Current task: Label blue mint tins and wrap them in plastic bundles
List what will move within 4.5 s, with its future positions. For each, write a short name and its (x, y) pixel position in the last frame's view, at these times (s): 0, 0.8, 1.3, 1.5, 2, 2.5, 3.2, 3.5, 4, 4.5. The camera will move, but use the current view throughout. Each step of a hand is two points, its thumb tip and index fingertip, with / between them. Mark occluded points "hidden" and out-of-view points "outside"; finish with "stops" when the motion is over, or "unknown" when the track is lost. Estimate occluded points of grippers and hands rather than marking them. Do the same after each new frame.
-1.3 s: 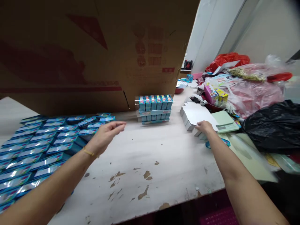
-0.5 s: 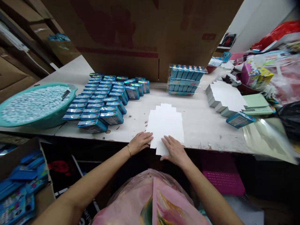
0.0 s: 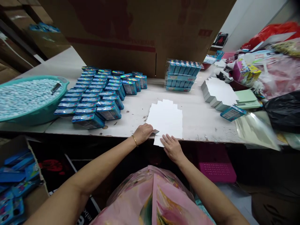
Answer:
white cardboard tray blank with blue outside: (165, 121) (164, 119) (162, 117) (164, 117) (162, 114) (163, 114) (161, 116) (157, 118) (151, 137) (149, 141)
left hand: (154, 132)/(153, 133) (162, 134)/(157, 137) (164, 133)/(162, 136) (165, 134)/(162, 135) (165, 133)/(165, 135) (161, 130)/(164, 128) (159, 140)/(161, 138) (150, 110)/(148, 106) (142, 118)/(143, 118) (141, 121)/(144, 120)
right hand: (165, 147)/(160, 139) (170, 133)/(170, 136) (166, 137)/(167, 135) (170, 146)/(166, 135) (175, 133)/(170, 128) (172, 135)/(169, 128) (171, 136)/(168, 126) (162, 117)/(158, 113) (156, 118)/(156, 113) (157, 121)/(153, 123)

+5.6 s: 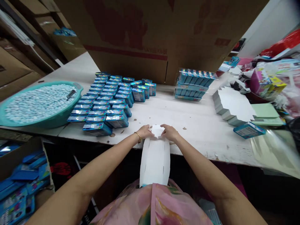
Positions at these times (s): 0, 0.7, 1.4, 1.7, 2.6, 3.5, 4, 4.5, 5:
white cardboard tray blank with blue outside: (156, 157) (155, 157) (156, 159) (159, 134) (160, 134) (159, 138) (156, 131) stops
left hand: (155, 136)/(154, 129) (154, 135)/(153, 131) (154, 135)/(152, 130) (159, 154)/(160, 142) (156, 136)/(153, 132) (152, 129)/(153, 129) (146, 132)/(147, 124) (137, 96)/(132, 78) (141, 96)/(142, 82)
right hand: (163, 136)/(160, 127) (162, 135)/(164, 130) (157, 136)/(154, 134) (175, 132)/(175, 131) (165, 133)/(166, 129) (168, 130)/(166, 130) (153, 107)/(152, 99) (143, 95)/(143, 78) (147, 93)/(142, 79)

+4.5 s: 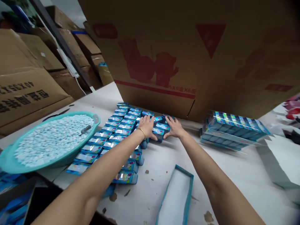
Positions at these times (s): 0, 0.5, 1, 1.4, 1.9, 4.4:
first bunch of blue mint tins: (168, 124) (166, 122) (186, 146) (190, 178) (190, 176) (193, 181)
second bunch of blue mint tins: (158, 130) (160, 130) (175, 155) (166, 155) (165, 155) outside
left hand: (157, 140)/(155, 117) (160, 139)/(164, 121) (172, 168)/(178, 146) (167, 170)/(172, 148) (170, 179)/(171, 160) outside
right hand: (163, 137)/(165, 116) (168, 133)/(164, 117) (188, 156)/(186, 138) (191, 192)/(197, 165) (191, 193)/(196, 167) outside

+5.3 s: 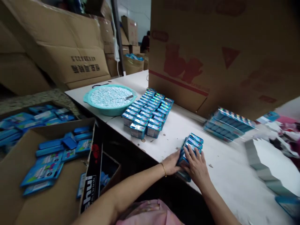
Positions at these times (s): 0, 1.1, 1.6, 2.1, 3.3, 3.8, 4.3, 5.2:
white cardboard tray blank with blue outside: (186, 171) (183, 155) (183, 155) (183, 155) (188, 157) (191, 159) (193, 161) (193, 161)
second bunch of blue mint tins: (188, 159) (182, 160) (185, 164) (187, 166) (196, 164) stops
clear plastic bag: hidden hidden hidden hidden hidden outside outside (207, 150)
left hand: (182, 170)/(182, 150) (150, 159)/(151, 152) unknown
right hand: (183, 161)/(183, 148) (163, 157)/(161, 146) unknown

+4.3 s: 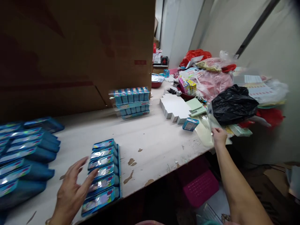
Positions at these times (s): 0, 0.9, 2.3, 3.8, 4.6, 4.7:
clear plastic bag: (212, 121) (86, 174) (82, 94) (101, 140) (101, 144) (101, 148)
left hand: (99, 169)/(94, 157) (73, 198)/(69, 173) (46, 132)/(47, 125) (90, 157)/(94, 157) (84, 172)/(86, 172) (85, 171)/(87, 173)
right hand: (204, 126)/(203, 129) (98, 185)/(104, 186) (109, 115)/(114, 108) (116, 145)/(115, 149) (117, 160)/(117, 160) (118, 160)/(119, 161)

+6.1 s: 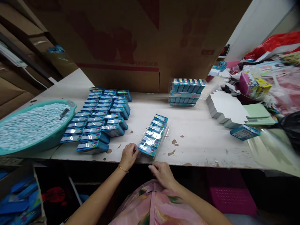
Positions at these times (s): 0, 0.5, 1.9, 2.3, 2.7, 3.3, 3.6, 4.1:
white cardboard tray blank with blue outside: (154, 139) (153, 139) (155, 137) (163, 121) (190, 76) stops
first bunch of blue mint tins: (158, 124) (157, 124) (158, 123) (172, 109) (203, 68) (202, 70) stops
second bunch of blue mint tins: (150, 144) (148, 144) (149, 141) (152, 118) (182, 68) stops
clear plastic bag: (155, 136) (154, 135) (154, 133) (160, 116) (191, 69) (191, 71) stops
flat white cardboard tray blank: (228, 107) (228, 107) (228, 107) (228, 107) (228, 107) (228, 107) (228, 104) (170, 140)
left hand: (138, 149)/(138, 150) (138, 150)/(137, 150) (145, 149)/(145, 151) (143, 109)/(141, 113) (177, 50)/(175, 52) unknown
right hand: (151, 164)/(149, 169) (144, 161)/(139, 156) (162, 113)/(163, 113) (179, 96)/(182, 99) (219, 53)/(220, 57) (212, 103)/(218, 104) (220, 104)/(221, 106) (160, 160)/(160, 149)

